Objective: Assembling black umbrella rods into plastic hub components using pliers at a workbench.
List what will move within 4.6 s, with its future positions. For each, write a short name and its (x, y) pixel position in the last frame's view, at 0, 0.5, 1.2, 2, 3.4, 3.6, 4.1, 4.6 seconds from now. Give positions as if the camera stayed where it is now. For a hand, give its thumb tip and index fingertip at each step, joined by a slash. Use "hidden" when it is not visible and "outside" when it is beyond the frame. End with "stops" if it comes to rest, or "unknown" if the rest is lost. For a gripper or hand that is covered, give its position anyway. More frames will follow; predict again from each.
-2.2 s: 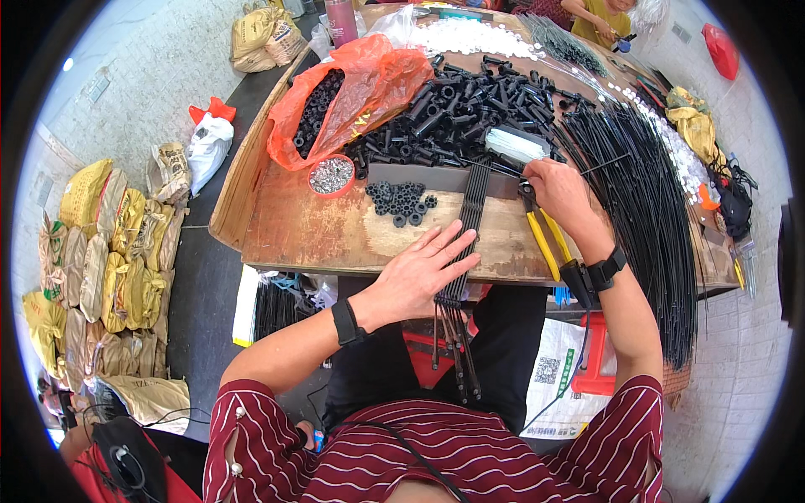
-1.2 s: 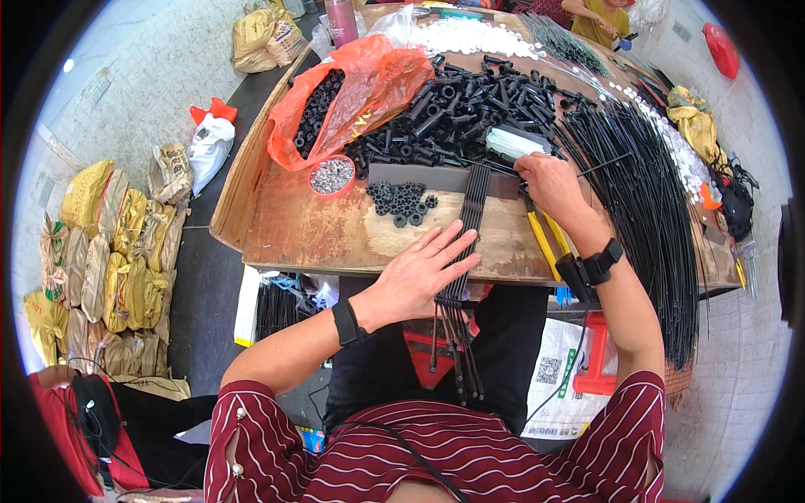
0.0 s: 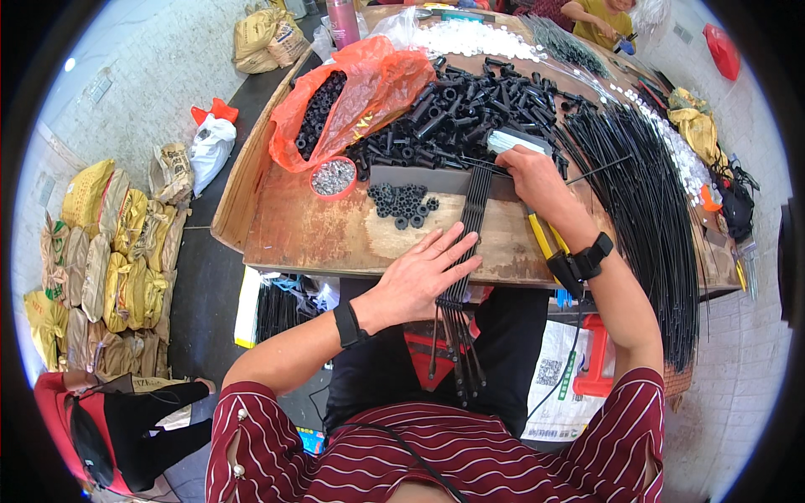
bundle of black umbrella rods: (460, 272) (469, 268) (469, 261) (468, 257) (478, 249) (475, 249) (476, 251) (483, 248)
thin metal wire: hidden hidden (595, 276) (531, 224) (540, 203) (537, 202) (533, 206) (543, 206)
left hand: (463, 314)/(479, 258) (471, 309)/(483, 250) (491, 286)/(501, 277) (505, 227)/(512, 215) (520, 222)/(532, 197) (518, 225)/(530, 199) (524, 228)/(529, 215) (526, 234)/(531, 232)
right hand: (513, 166)/(504, 164) (525, 147)/(528, 147) (605, 265)/(602, 252) (559, 239)/(558, 226) (577, 219)/(567, 203) (575, 221)/(563, 206) (574, 223)/(562, 212) (577, 225)/(566, 195)

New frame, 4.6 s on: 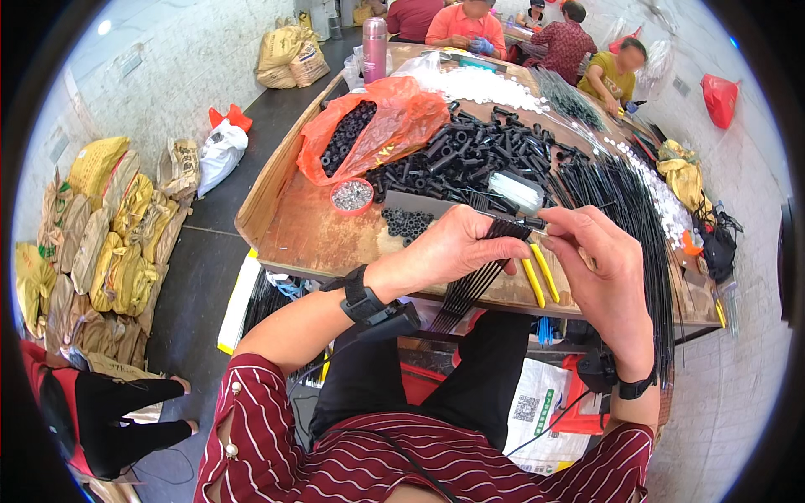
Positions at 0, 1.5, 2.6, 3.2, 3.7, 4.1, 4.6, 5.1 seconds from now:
bundle of black umbrella rods: (478, 269) (439, 283) (508, 194) (467, 284) (458, 276) (455, 276) (461, 281) (479, 309)
left hand: (518, 252)/(522, 253) (400, 139)/(365, 108) (526, 193)/(520, 221) (464, 295)/(466, 296) (432, 219)/(459, 230) (449, 215)/(456, 204) (500, 237)/(501, 230) (506, 302)/(505, 239)
right hand: (559, 241)/(552, 217) (465, 342)/(462, 342) (564, 190)/(531, 171) (471, 249)/(458, 248) (464, 245)/(449, 241) (455, 253)/(443, 251) (487, 258)/(447, 270) (485, 246)/(464, 246)

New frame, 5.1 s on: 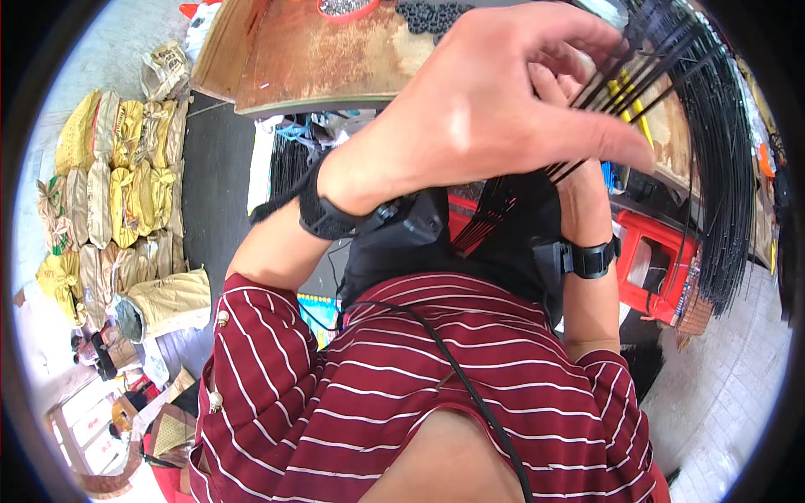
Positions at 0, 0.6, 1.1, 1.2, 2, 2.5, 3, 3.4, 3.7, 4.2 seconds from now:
bundle of black umbrella rods: (560, 145) (516, 136) (534, 179) (542, 180) (582, 182) (581, 183) (580, 181) (578, 179) (578, 180) (566, 173)
left hand: (622, 147)/(618, 42) (503, 213)/(512, 202) (471, 241)/(484, 220) (490, 193)/(493, 180) (610, 58)/(609, 42) outside (569, 2)/outside (550, 17)/(555, 14) (538, 12)/(545, 12) (572, 11)/outside
right hand: (562, 57)/(529, 54) (524, 33)/(496, 43) (553, 87)/(536, 82) (563, 90)/(545, 87) (596, 131)/(581, 124) (594, 129)/(579, 123) unknown

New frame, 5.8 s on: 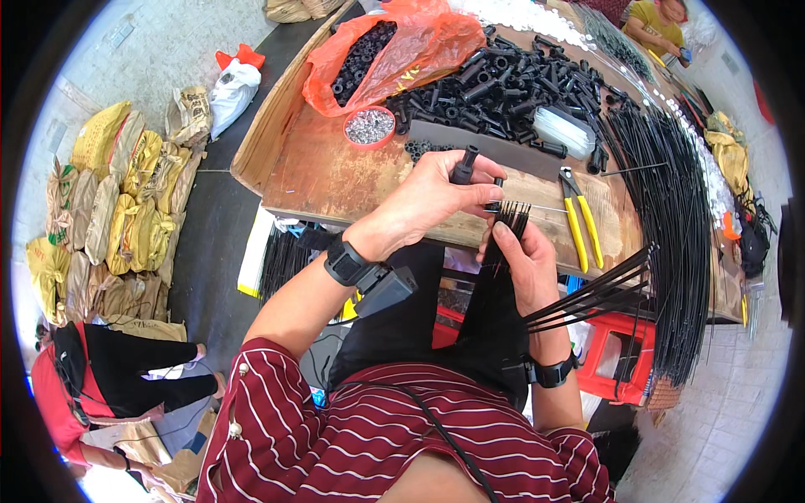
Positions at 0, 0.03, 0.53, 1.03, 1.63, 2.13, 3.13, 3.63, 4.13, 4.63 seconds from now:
bundle of black umbrella rods: (491, 287) (490, 285) (492, 280) (493, 282) (493, 280) (492, 278) (480, 269) (479, 275) (470, 285) (475, 287)
long black plastic hub: (464, 166) (464, 165) (455, 168) (466, 191) (464, 191) (471, 192) (457, 188) (468, 185) (466, 170) (478, 177)
short black plastic hub: (496, 192) (495, 191) (495, 189) (501, 190) (502, 189) (504, 187) (504, 186) (514, 199) (482, 218) (492, 218)
left hand: (501, 192)/(501, 177) (501, 192)/(501, 177) (493, 182)/(492, 176) (493, 213)/(492, 202) (490, 213)/(488, 200) (497, 213)/(502, 189) (485, 202)/(491, 187) (487, 219)/(507, 207) (479, 140)/(507, 167) (485, 177)/(495, 170)
right hand: (497, 224)/(489, 221) (497, 224)/(489, 221) (499, 220)/(490, 218) (506, 220)/(496, 217) (507, 220)/(496, 215) (502, 218)/(494, 212) (500, 223)/(490, 210) (513, 233)/(488, 216) (482, 232)/(463, 232) (493, 231)/(470, 224)

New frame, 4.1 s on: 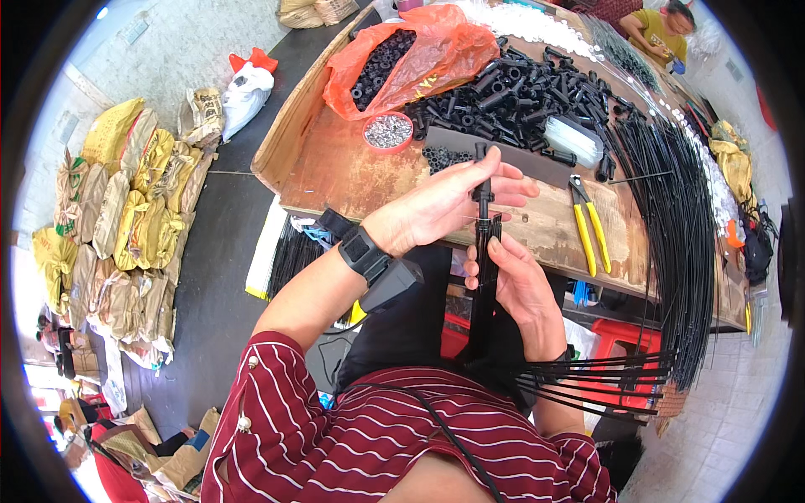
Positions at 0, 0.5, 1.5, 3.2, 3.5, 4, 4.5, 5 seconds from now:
bundle of black umbrella rods: (484, 292) (489, 294) (493, 296) (497, 297) (504, 294) (504, 270) (484, 245) (474, 245)
long black plastic hub: (482, 180) (494, 187) (502, 197) (497, 193) (513, 191) (532, 171) (516, 161) (502, 158)
short black plastic hub: (497, 226) (506, 226) (511, 227) (513, 224) (523, 224) (539, 206) hidden hidden
left hand: (495, 150)/(521, 177) (501, 186)/(510, 181) (506, 207)/(515, 188) (514, 228)/(500, 196) (512, 230)/(516, 205) (498, 251)/(486, 179) (510, 190)/(510, 192) (502, 178)/(513, 187)
right hand: (496, 240)/(478, 239) (507, 239)/(485, 233) (511, 240)/(491, 233) (511, 236)/(491, 235) (520, 236)/(500, 231) (526, 211)/(519, 204) (505, 213)/(513, 193) (493, 207)/(488, 198)

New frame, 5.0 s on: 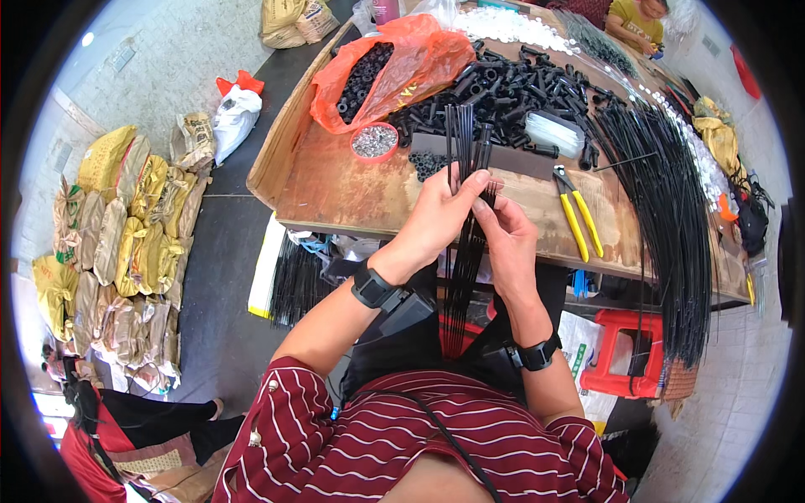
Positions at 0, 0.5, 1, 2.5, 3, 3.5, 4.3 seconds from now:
left hand: (484, 175)/(496, 182) (467, 169)/(491, 178) (466, 169)/(469, 166) (468, 162)/(487, 176) (464, 163)/(480, 177) (468, 162)/(488, 175) (471, 168)/(492, 176)
right hand: (479, 203)/(474, 196) (475, 204)/(473, 196) (469, 202)/(470, 203) (472, 199)/(474, 184) (471, 198)/(473, 186) (468, 200)/(470, 181) (475, 197)/(474, 178)

